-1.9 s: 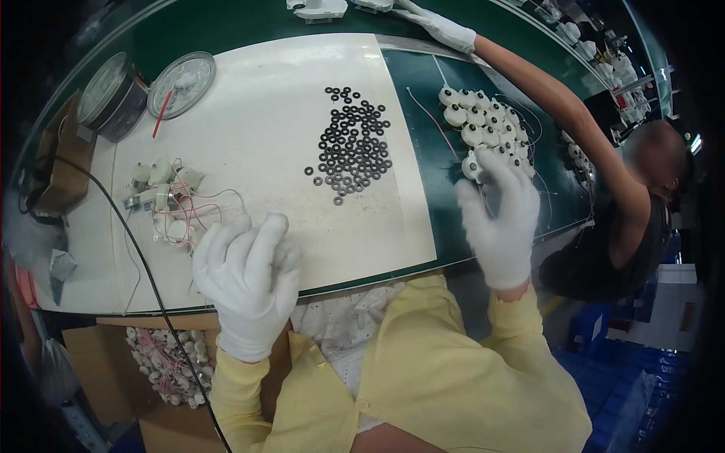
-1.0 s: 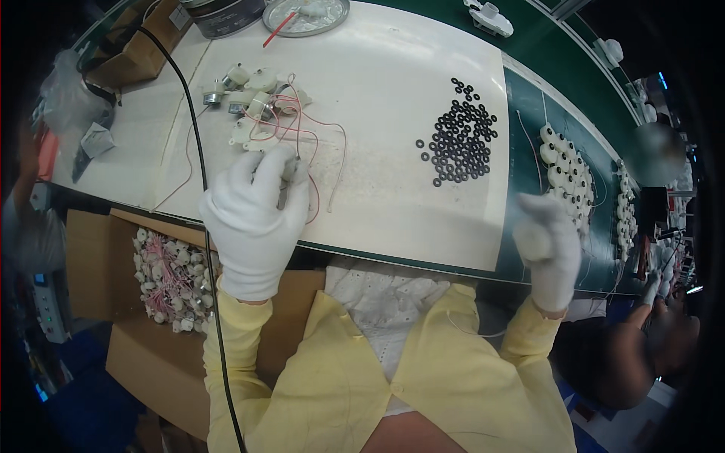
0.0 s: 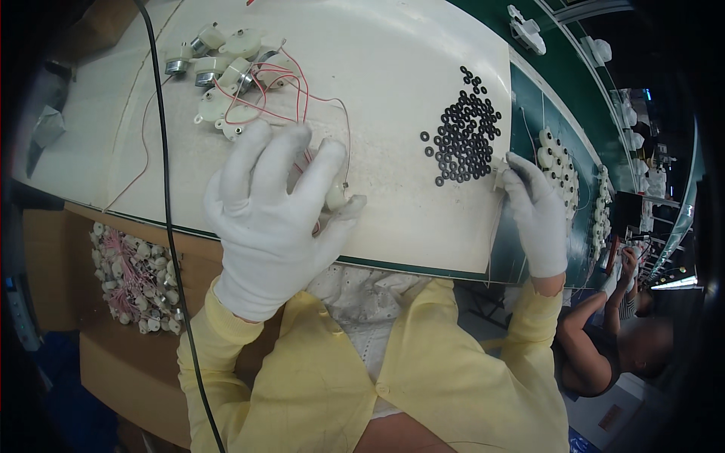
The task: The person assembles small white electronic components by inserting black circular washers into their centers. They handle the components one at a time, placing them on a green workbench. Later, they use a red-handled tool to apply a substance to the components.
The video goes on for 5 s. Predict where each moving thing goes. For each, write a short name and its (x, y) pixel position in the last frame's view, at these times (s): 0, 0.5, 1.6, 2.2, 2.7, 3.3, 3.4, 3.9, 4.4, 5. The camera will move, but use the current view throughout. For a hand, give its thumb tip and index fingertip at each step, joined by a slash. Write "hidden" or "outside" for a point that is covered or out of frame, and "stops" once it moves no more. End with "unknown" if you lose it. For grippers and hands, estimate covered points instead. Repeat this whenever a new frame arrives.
white gear motor with wires: (502, 176) (503, 178) (496, 210) (495, 200) (486, 193) (493, 214) (500, 222) (509, 237) (532, 185) (538, 186)
white gear motor with wires: (333, 195) hidden (342, 199) (337, 197) (341, 199) (338, 200) (340, 199) (334, 197) (333, 195) (323, 209)
black washer: hidden hidden hidden hidden (485, 179) (485, 208) (493, 217) hidden hidden hidden
left hand: (335, 201)/(336, 151) (336, 209)/(352, 161) (329, 204)/(350, 156) (324, 199)/(348, 153) (331, 205)/(349, 155) (332, 203)/(350, 152) (332, 202)/(349, 152) (326, 199)/(344, 153) (326, 200)/(342, 153) (337, 226)/(320, 158)
right hand: (507, 175)/(505, 159) (508, 163)/(502, 164) (499, 200)/(499, 195) (504, 195)/(498, 184) (488, 191)/(488, 184) (501, 209)/(498, 201) (513, 213)/(509, 203) (497, 243)/(517, 215) (517, 187)/(535, 169) (443, 237)/(493, 189)

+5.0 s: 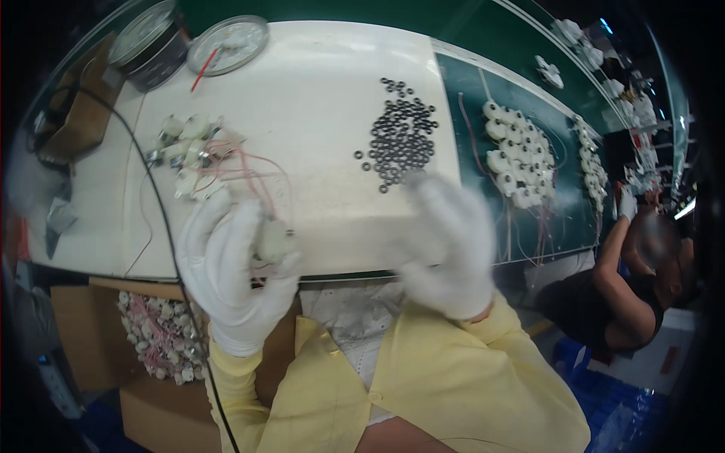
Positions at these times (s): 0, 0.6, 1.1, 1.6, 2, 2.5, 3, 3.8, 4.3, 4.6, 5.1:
white gear motor with wires: (273, 240) (442, 239) (432, 209) (457, 191) (455, 179) (450, 178) (444, 185) (453, 193) (449, 190) (486, 136) (488, 139)
white gear motor with wires: (208, 187) (208, 187) (216, 182) (226, 191) (234, 198) (244, 206) (245, 205) (239, 199) stops
black washer: hidden hidden hidden hidden hidden (434, 170) (429, 186) (455, 181) (456, 184) (492, 132) hidden
left hand: (296, 252)/(260, 203) (307, 264)/(284, 209) (223, 177)/(214, 175) (242, 183)/(239, 153) (246, 199)/(235, 167) (254, 199)/(244, 176) (254, 200)/(245, 174) (251, 198)/(240, 172) (249, 198)/(239, 174) (248, 199)/(240, 173) (245, 200)/(228, 171)
right hand: (389, 238)/(402, 181) (418, 279)/(406, 201) (432, 214)/(431, 194) (453, 186)/(454, 172) (459, 183)/(453, 158) (453, 184)/(448, 161) (453, 190)/(445, 175) (458, 235)/(449, 216) (448, 207)/(447, 167) (474, 143)/(488, 117) (482, 140)/(489, 126)

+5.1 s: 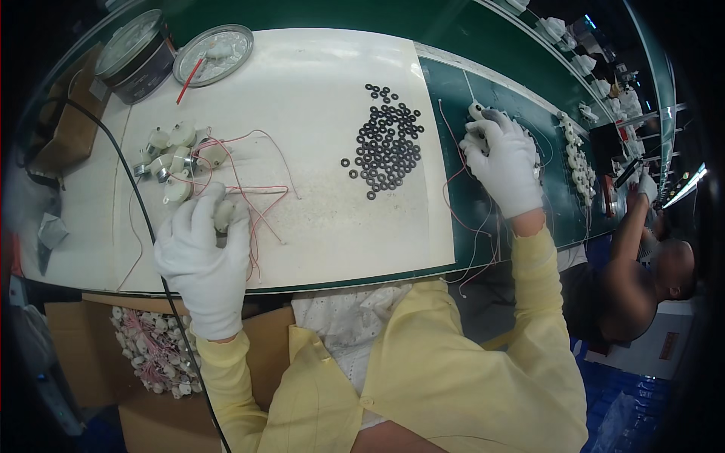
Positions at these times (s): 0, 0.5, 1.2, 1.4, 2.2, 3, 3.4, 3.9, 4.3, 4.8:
white gear motor with wires: (224, 214) (297, 220) (432, 232) (456, 199) (534, 253) (459, 198) (430, 184) (424, 184) (422, 206) (421, 214)
white gear motor with wires: (211, 154) (211, 154) hidden hidden (236, 168) (252, 182) (262, 191) stops
left hand: (233, 212)/(214, 184) (220, 276)/(204, 246) (209, 129)/(201, 124) (232, 142)/(225, 138) (232, 176)/(225, 137) (245, 189)/(240, 163) (262, 193)/(253, 169) stops
right hand: (467, 141)/(474, 127) (472, 184)/(444, 128) (433, 180)/(399, 208) (462, 163)/(433, 172) (551, 230)/(526, 233) (461, 205)/(462, 178) (428, 191)/(425, 167) (423, 190)/(422, 168) (422, 213)/(426, 190) (416, 224)/(424, 197)

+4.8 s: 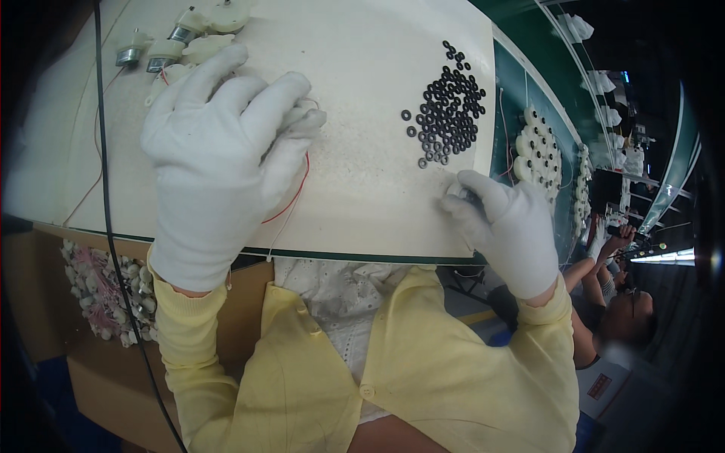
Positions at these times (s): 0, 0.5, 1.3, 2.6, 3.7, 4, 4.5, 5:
white gear motor with wires: (457, 197) (484, 197) (468, 218) (474, 219) (470, 213) (460, 225) (468, 227) (552, 232)
white gear motor with wires: (301, 113) (300, 112) (299, 112) (302, 110) (299, 111) (296, 111) (274, 121) (271, 129)
black washer: (455, 192) (457, 197) (458, 213) (462, 214) (460, 214) (458, 219) hidden hidden
left hand: (286, 121)/(295, 83) (288, 120)/(296, 84) (287, 117)/(294, 83) (296, 112)/(308, 79) (293, 113)/(304, 79) (284, 114)/(295, 80) (273, 116)/(286, 82) (267, 123)/(278, 87)
right hand: (447, 205)/(466, 181) (484, 206)/(483, 180) (461, 226)/(476, 210) (480, 229)/(477, 204) (478, 224)/(467, 207) (473, 222)/(469, 206) (452, 241)/(478, 201) (540, 241)/(557, 217)

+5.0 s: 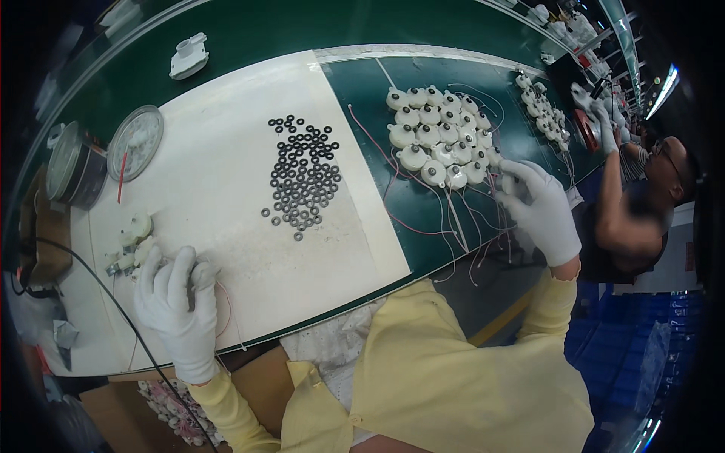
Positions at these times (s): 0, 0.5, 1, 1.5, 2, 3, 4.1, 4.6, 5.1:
white gear motor with wires: (201, 275) (159, 280) (236, 296) (353, 307) (369, 244) (367, 213) (345, 199) (354, 215) (361, 214)
white gear motor with wires: (142, 225) (142, 225) (142, 225) (142, 225) (143, 263) (170, 384) (248, 315) stops
black washer: hidden hidden hidden hidden hidden hidden hidden (348, 223) (364, 218)
left hand: (199, 271)/(185, 252) (153, 276)/(137, 250) (214, 308)/(210, 292) (208, 260)/(181, 246) (173, 207)/(165, 206) (191, 356)/(187, 353) (259, 302)/(240, 307) stops
right hand: (501, 198)/(499, 163) (487, 189)/(490, 174) (492, 261)/(444, 206) (340, 243)/(316, 317) (363, 243)/(360, 232) (366, 214)/(359, 197) (356, 201)/(330, 188) (373, 212)/(345, 210) (379, 212)/(357, 213)

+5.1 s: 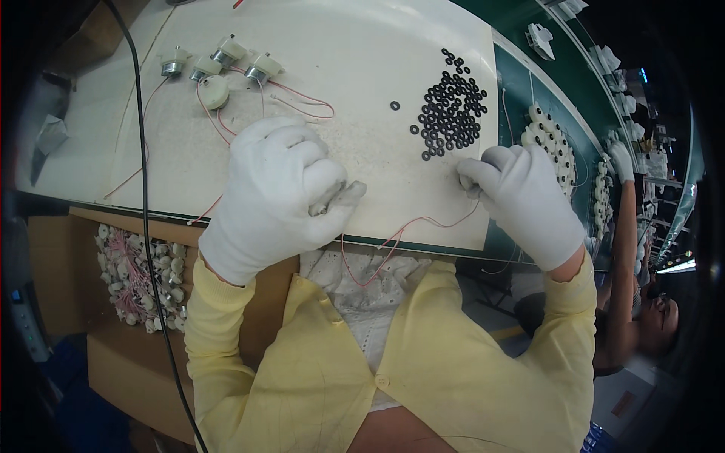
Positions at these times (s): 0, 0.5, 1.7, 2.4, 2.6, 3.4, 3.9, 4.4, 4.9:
white gear motor with wires: (469, 178) (484, 199) (482, 210) (535, 226) (536, 211) (548, 225) stops
white gear motor with wires: (328, 200) (327, 197) (305, 193) (279, 186) (303, 197) (393, 241) (450, 270) (419, 265) (471, 227)
white gear motor with wires: (263, 69) (263, 69) (263, 69) (263, 69) (263, 69) (263, 69) (263, 69) (263, 69) (284, 73)
black washer: (473, 183) (484, 188) (489, 207) hidden hidden hidden hidden hidden hidden
left hand: (331, 194)/(323, 186) (335, 190)/(325, 185) (309, 187)/(316, 178) (275, 177)/(288, 164) (258, 204)/(255, 183) (478, 270)/(483, 209) (238, 81)/(217, 32) (250, 76)/(249, 44) (305, 101)/(307, 86)
right hand: (485, 187)/(472, 174) (487, 239)/(480, 219) (463, 220)/(490, 191) (526, 234)/(540, 227) (531, 227)/(541, 225) (430, 231)/(393, 218) (459, 270)/(415, 241) (413, 246)/(379, 231) (432, 226)/(449, 210)

